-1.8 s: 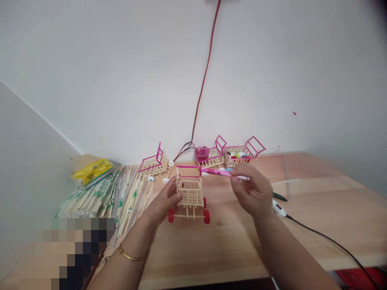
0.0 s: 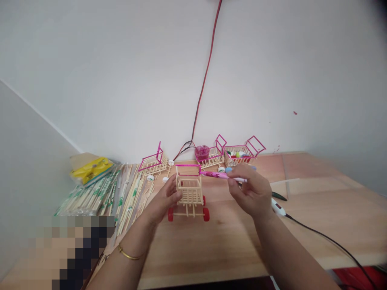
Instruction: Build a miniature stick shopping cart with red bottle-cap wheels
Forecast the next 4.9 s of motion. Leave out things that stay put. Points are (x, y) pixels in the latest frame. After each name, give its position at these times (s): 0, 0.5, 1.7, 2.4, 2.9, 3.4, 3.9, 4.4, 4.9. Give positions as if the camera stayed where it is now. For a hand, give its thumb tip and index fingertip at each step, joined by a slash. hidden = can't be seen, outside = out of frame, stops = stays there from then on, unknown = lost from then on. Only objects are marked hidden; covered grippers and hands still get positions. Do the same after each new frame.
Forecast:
stick shopping cart with red wheels: (189, 193) (189, 191) (190, 204) (191, 209) (189, 197) (189, 192) (187, 183) stops
pink paintbrush: (223, 176) (220, 178) (219, 174) (219, 173) (221, 173) (219, 173) (208, 175) (203, 177) (200, 178)
left hand: (183, 192)/(184, 172) (183, 191)/(179, 171) (172, 191)/(189, 183) (173, 194)/(194, 184) (172, 192)/(185, 178) (178, 194)/(185, 175) (182, 192)/(177, 169) stops
right hand: (230, 180)/(228, 178) (225, 184)/(223, 183) (228, 176)/(227, 173) (229, 175)/(226, 171) (230, 175)/(228, 172) (226, 177)/(223, 172) (217, 186)/(211, 180) (212, 187)/(205, 181) (208, 187)/(200, 182)

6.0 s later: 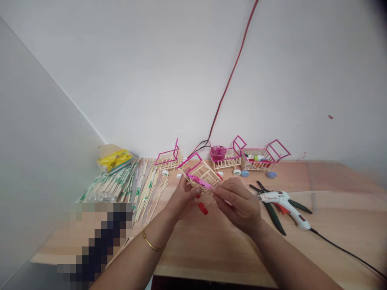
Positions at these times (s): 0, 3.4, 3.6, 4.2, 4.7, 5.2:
stick shopping cart with red wheels: (201, 177) hidden hidden hidden (209, 189) (207, 188)
pink paintbrush: (209, 186) (236, 170) (223, 181) stops
right hand: (217, 196)/(211, 190) (243, 180)/(241, 173) (234, 189)/(230, 184) stops

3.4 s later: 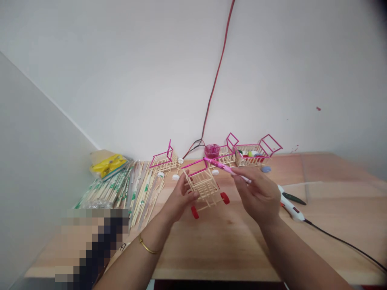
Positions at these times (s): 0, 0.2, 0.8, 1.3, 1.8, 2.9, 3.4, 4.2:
stick shopping cart with red wheels: hidden hidden hidden (204, 189) (201, 187) (196, 186) stops
pink paintbrush: (227, 168) (214, 180) (213, 179) (212, 181) (213, 180) (216, 184) (217, 181) (221, 179)
right hand: (234, 178)/(231, 171) (226, 187)/(220, 183) (224, 186)/(217, 183) (223, 187)/(217, 185) (225, 188)/(218, 184) (223, 190)/(216, 187) (226, 190)/(220, 186) (228, 185)/(222, 181)

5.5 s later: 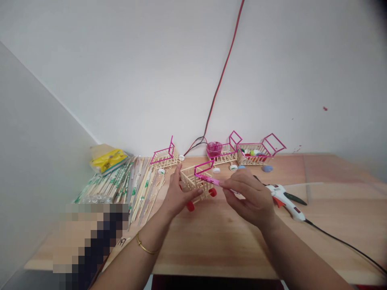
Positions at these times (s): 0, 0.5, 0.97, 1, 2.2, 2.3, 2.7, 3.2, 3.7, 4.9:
pink paintbrush: (219, 183) (219, 182) (220, 180) (220, 179) (225, 179) (221, 180) (220, 181) (221, 182) (229, 179) (244, 163)
right hand: (227, 189)/(220, 185) (227, 187)/(221, 184) (229, 186)/(222, 183) (229, 186)/(222, 183) (230, 184)/(225, 182) (229, 185)/(224, 183) (229, 185)/(224, 181) (228, 186)/(223, 185) (236, 182)/(232, 180) (252, 166)/(249, 161)

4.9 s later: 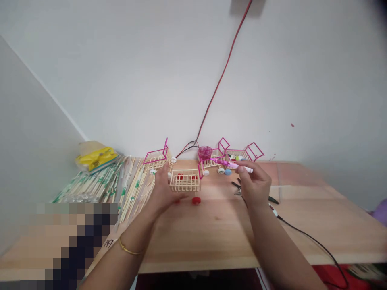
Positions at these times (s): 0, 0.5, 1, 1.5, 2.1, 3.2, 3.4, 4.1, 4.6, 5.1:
pink paintbrush: (232, 165) (235, 161) (236, 163) (229, 167) (232, 172) (234, 175) (236, 170) (237, 170) (236, 171) (233, 173)
left hand: (187, 194)/(168, 162) (182, 200)/(178, 170) (184, 189)/(177, 165) (182, 189)/(179, 163) (181, 187)/(180, 162) (182, 187)/(179, 163) (182, 188)/(180, 164) (185, 192)/(183, 166) (185, 193)/(188, 168) (182, 192)/(191, 170)
right hand: (238, 168)/(236, 163) (245, 161)/(243, 160) (249, 159)/(241, 161) (240, 161)/(235, 164) (240, 166)/(236, 169) (241, 169)/(237, 172) (244, 166)/(239, 168) (244, 166)/(240, 168) (243, 169)/(238, 170) (239, 172)/(235, 172)

